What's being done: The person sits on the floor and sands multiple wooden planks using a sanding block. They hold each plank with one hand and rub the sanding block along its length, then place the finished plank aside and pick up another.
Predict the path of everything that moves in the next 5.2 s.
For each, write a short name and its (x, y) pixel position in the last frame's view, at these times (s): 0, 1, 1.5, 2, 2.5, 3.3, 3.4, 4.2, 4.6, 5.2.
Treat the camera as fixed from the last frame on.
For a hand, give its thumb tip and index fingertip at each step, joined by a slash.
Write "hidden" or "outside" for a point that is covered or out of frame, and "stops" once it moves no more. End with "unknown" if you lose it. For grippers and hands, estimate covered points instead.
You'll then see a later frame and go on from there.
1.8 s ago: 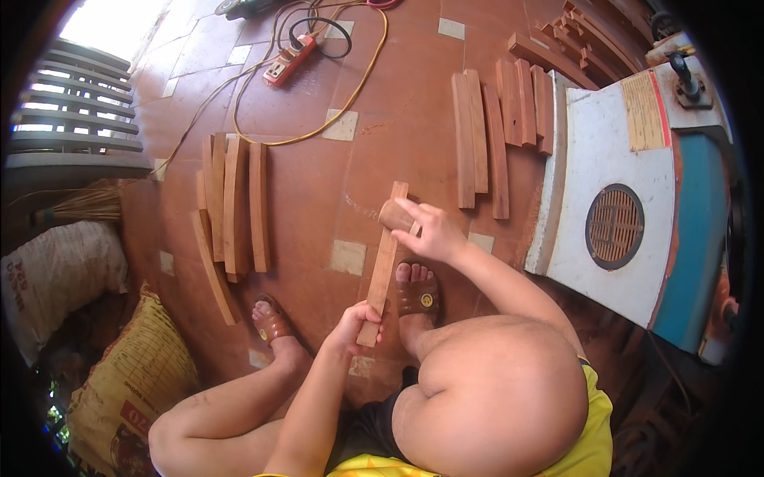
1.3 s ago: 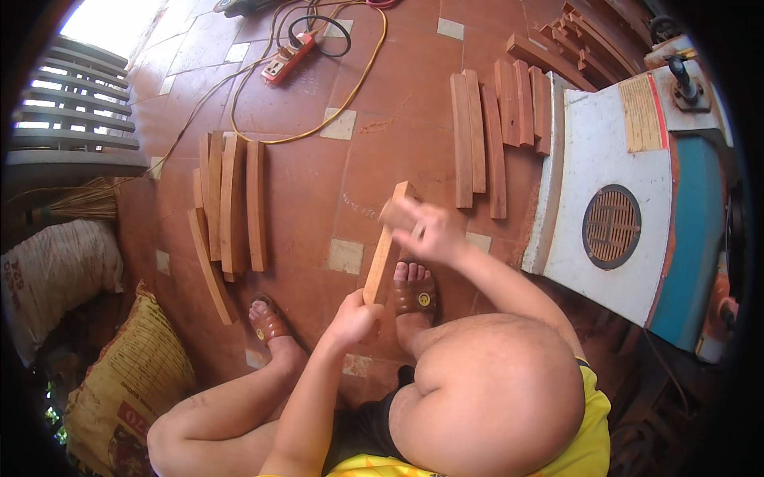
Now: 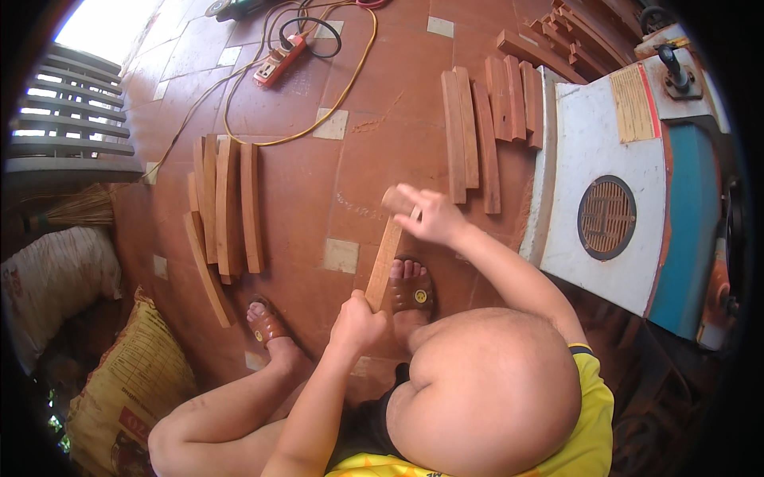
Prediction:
curved wooden plank: (386, 259) (330, 222) (344, 232) (365, 239) (378, 257) (380, 256) (379, 255) (376, 256) (377, 253) (377, 260)
brown sanding block: (400, 203) (429, 206) (425, 209) (385, 251) (397, 201) (406, 190) (408, 185) (381, 253) (373, 283) (387, 230)
left hand: (377, 311)/(362, 304) (336, 285)/(321, 279) (357, 285)/(352, 282) (360, 306)/(336, 288) (371, 312)/(357, 307) (374, 319)/(369, 319) (374, 318)/(368, 318) (372, 316)/(369, 316) (371, 314)/(374, 318) (374, 315)/(378, 318)
right hand: (398, 223)/(401, 190) (423, 218)/(433, 191) (419, 222)/(428, 196) (382, 273)/(380, 230) (389, 222)/(399, 189) (399, 218)/(405, 188) (403, 198)/(413, 173) (383, 276)/(377, 235) (379, 294)/(369, 254) (385, 250)/(386, 212)

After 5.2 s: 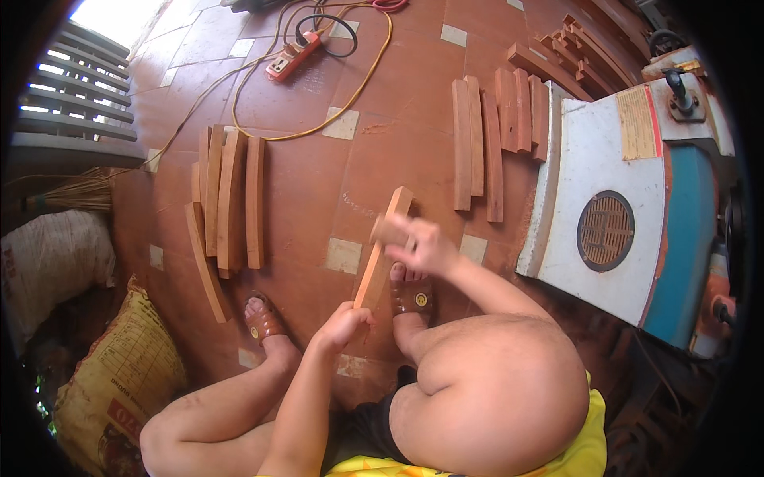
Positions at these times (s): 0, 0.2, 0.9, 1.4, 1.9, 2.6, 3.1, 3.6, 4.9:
brown sanding block: (390, 233) (403, 200) (378, 275) (387, 240) (400, 208) (430, 202) (406, 222) (398, 224) (378, 280)
right hand: (388, 253)/(390, 215) (396, 224)/(404, 192) (380, 291)/(376, 253) (385, 261)/(387, 224) (395, 227)/(405, 198) (440, 196)/(433, 203) (406, 239)/(409, 204) (400, 240)/(402, 205) (384, 300)/(375, 261)

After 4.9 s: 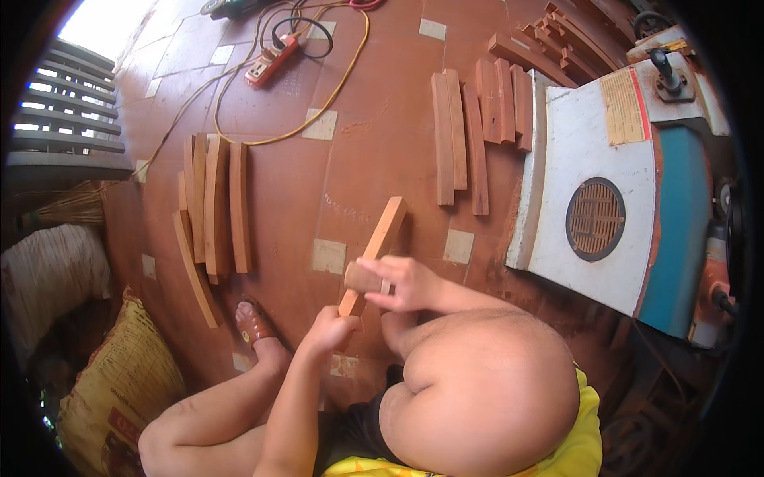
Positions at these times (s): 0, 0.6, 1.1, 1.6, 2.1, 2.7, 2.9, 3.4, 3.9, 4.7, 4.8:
curved wooden plank: (370, 258) (383, 268) (382, 264) (379, 265) (380, 258) (394, 255) (392, 258) (390, 261) (391, 266) (393, 258) (392, 265)
brown sanding block: (364, 279) (400, 221) (392, 240) (384, 238) (375, 248) (421, 203) (391, 257) (380, 271) (398, 244) (378, 283) (395, 259)
left hand: (357, 324)/(354, 327) (367, 320)/(354, 316) (364, 316)/(349, 310) (361, 315)/(346, 306) (368, 314)/(352, 309) (377, 313)/(363, 304) (376, 316)/(364, 311) (370, 320)/(359, 314) (371, 315)/(355, 308) stops
right hand: (371, 299)/(361, 259) (398, 239)/(404, 204) (393, 257)/(393, 220) (386, 257)/(386, 221) (378, 267)/(378, 230) (417, 216)/(426, 187) (392, 277)/(391, 237) (387, 290)/(382, 254) (401, 262)/(401, 227) (381, 303)/(376, 263) (396, 277)/(398, 239)

